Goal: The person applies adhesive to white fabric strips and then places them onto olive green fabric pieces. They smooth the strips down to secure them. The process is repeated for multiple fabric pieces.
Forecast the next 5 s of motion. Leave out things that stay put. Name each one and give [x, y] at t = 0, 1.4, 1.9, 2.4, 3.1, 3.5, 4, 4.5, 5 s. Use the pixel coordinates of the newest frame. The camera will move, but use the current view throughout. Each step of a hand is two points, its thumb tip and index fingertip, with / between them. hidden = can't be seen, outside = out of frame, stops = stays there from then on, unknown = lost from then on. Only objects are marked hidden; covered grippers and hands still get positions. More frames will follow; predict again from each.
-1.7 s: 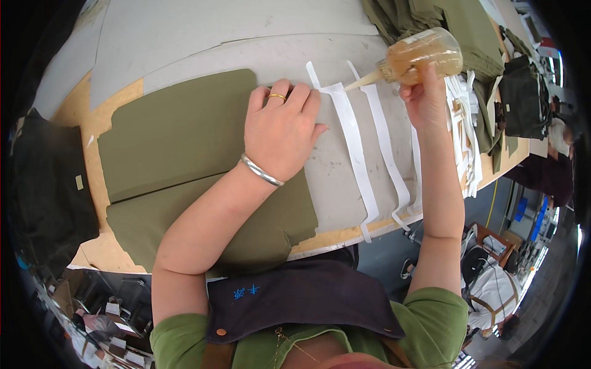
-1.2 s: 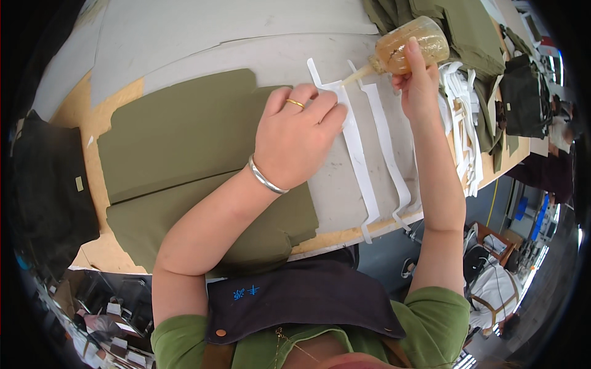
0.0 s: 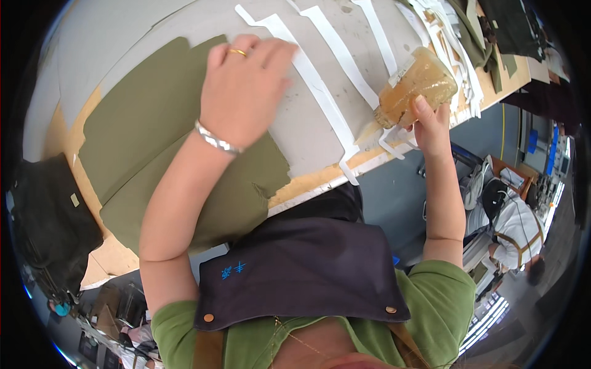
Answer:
translucent squeeze bottle of amber glue: [416, 89] [468, 166] outside outside outside outside [411, 30] [435, 77] [441, 101]
left hand: [282, 80]/[294, 56] [322, 154]/[342, 139] [309, 55]/[308, 24] [311, 53]/[304, 21] [310, 51]/[303, 22] [306, 50]/[302, 21] [300, 46]/[298, 21] [339, 140]/[359, 119] [334, 134]/[356, 116]
right hand: [414, 92]/[409, 83] [494, 194]/[460, 136] outside outside outside outside [409, 20]/[399, 31] [436, 74]/[422, 77] [446, 101]/[431, 96]

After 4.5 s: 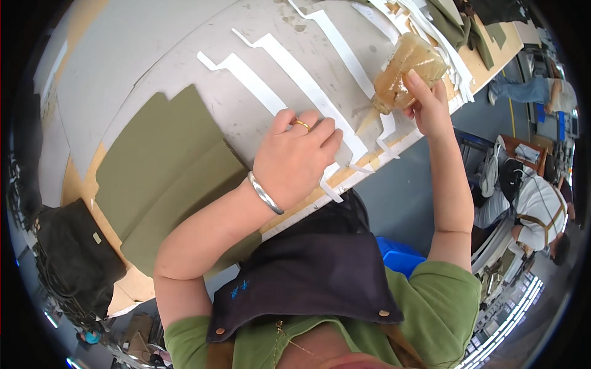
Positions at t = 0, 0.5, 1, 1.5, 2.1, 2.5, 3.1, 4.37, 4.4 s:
translucent squeeze bottle of amber glue: [408, 72] [423, 96] [416, 121] [465, 148] outside outside outside [430, 54] [432, 57]
left hand: [322, 159]/[336, 135] [316, 154]/[334, 133] [315, 155]/[334, 132] [325, 157]/[343, 132] [312, 53]/[307, 26] [313, 55]/[308, 28] [323, 61]/[322, 32] [344, 109]/[355, 83] [350, 126]/[363, 101]
right hand: [406, 70]/[396, 76] [425, 95]/[412, 92] [415, 123]/[406, 115] [486, 159]/[453, 116] outside outside outside [428, 50]/[419, 58] [430, 54]/[420, 61]

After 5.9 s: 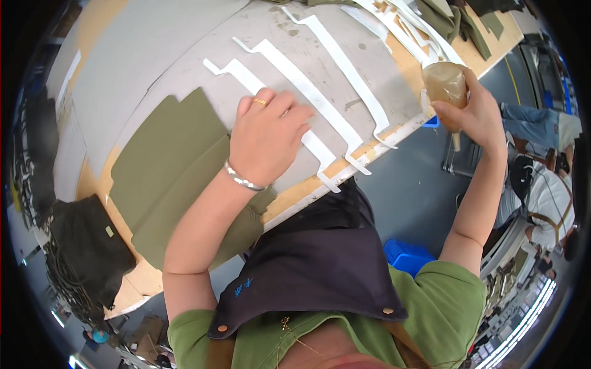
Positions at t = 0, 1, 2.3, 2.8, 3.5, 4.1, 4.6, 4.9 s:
translucent squeeze bottle of amber glue: [446, 92] [431, 79] stops
white fabric strip with stepped ends: [259, 88] [117, 142] [154, 133] [156, 127] [157, 128] [158, 127] [143, 142] [127, 158]
left hand: [305, 130]/[314, 112] [128, 211]/[94, 193] [129, 168]/[129, 174] [133, 162]/[130, 170] [131, 161]/[130, 163] [132, 161]/[130, 164] [130, 161]/[121, 164] [120, 199]/[114, 193]
right hand: [435, 103]/[452, 71] [175, 112]/[153, 110] [183, 103]/[199, 92] [184, 101]/[197, 89] [191, 79]/[196, 69] [196, 87]/[204, 80] [159, 159]/[136, 138] [144, 167]/[129, 154]

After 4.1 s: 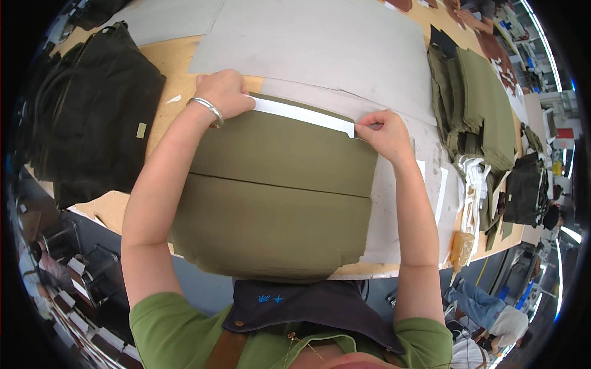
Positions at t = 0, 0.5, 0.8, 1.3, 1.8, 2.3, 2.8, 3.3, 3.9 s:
white fabric strip with stepped ends: [300, 113] [274, 107] [248, 100] [287, 112] [262, 108] [287, 111] [288, 111] [284, 110] [289, 111]
left hand: [245, 104]/[235, 101] [242, 102]/[228, 90] [199, 119]/[203, 108] [200, 133]/[205, 118] [195, 133]/[202, 107] [319, 139]/[342, 131] [324, 144]/[346, 143] [319, 152]/[338, 128] [198, 134]/[194, 133]
right hand: [358, 129]/[363, 129] [278, 139]/[283, 100] [258, 127]/[259, 100] [236, 129]/[227, 111] [316, 109]/[309, 87] [366, 146]/[366, 134] [388, 152]/[386, 142] [344, 159]/[351, 124] [353, 148]/[356, 125]

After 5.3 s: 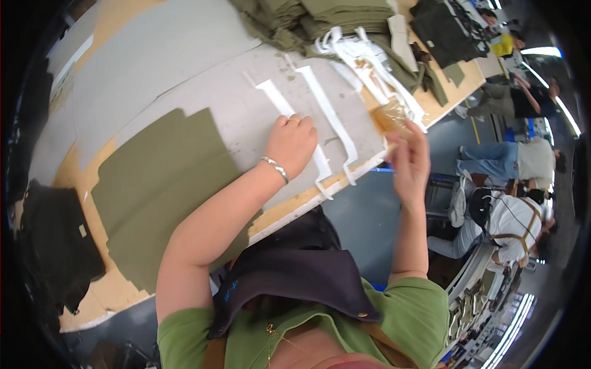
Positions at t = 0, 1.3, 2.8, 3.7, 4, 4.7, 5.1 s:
white fabric strip with stepped ends: [295, 125] [169, 173] [145, 143] [148, 140] [149, 139] [155, 133] [149, 137]
left hand: [305, 140]/[308, 139] [147, 195]/[142, 192] [116, 172]/[113, 176] [115, 172]/[110, 178] [116, 170]/[113, 176] [100, 205]/[95, 195] [108, 206]/[106, 199]
right hand: [402, 139]/[398, 126] [204, 152]/[204, 142] [181, 119]/[193, 111] [195, 106]/[201, 105] [192, 106]/[194, 101] [131, 172]/[121, 155] [127, 176]/[116, 167]

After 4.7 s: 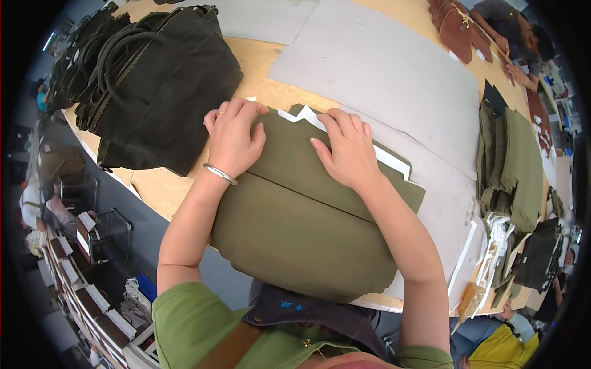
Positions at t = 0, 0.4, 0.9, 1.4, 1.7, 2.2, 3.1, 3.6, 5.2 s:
white fabric strip with stepped ends: [379, 155] [369, 149] [353, 140] [361, 141] [350, 138] [350, 139] [354, 137] hidden hidden
white fabric strip with stepped ends: [463, 256] [463, 256] [463, 256] [463, 256] [463, 256] [463, 256] [463, 256] [463, 256] [457, 215]
olive green fabric panel with notched corners: [303, 164] [303, 164] [303, 164] [303, 164] [303, 164] [303, 164] [334, 165] [311, 250] [311, 250]
left hand: [254, 126]/[261, 113] [257, 133]/[263, 127] [257, 134]/[267, 127] [296, 140]/[323, 134] [374, 170]/[396, 167] [374, 174]/[396, 179] [264, 137]/[262, 135] [198, 189]/[193, 182] [442, 242]/[488, 223]
right hand: [316, 144]/[323, 120] [308, 141]/[308, 122] [293, 142]/[290, 125] [426, 178]/[429, 163] [415, 186]/[420, 184] [428, 186]/[429, 188] [394, 184]/[412, 158] [377, 265]/[365, 255] [462, 228]/[475, 222]

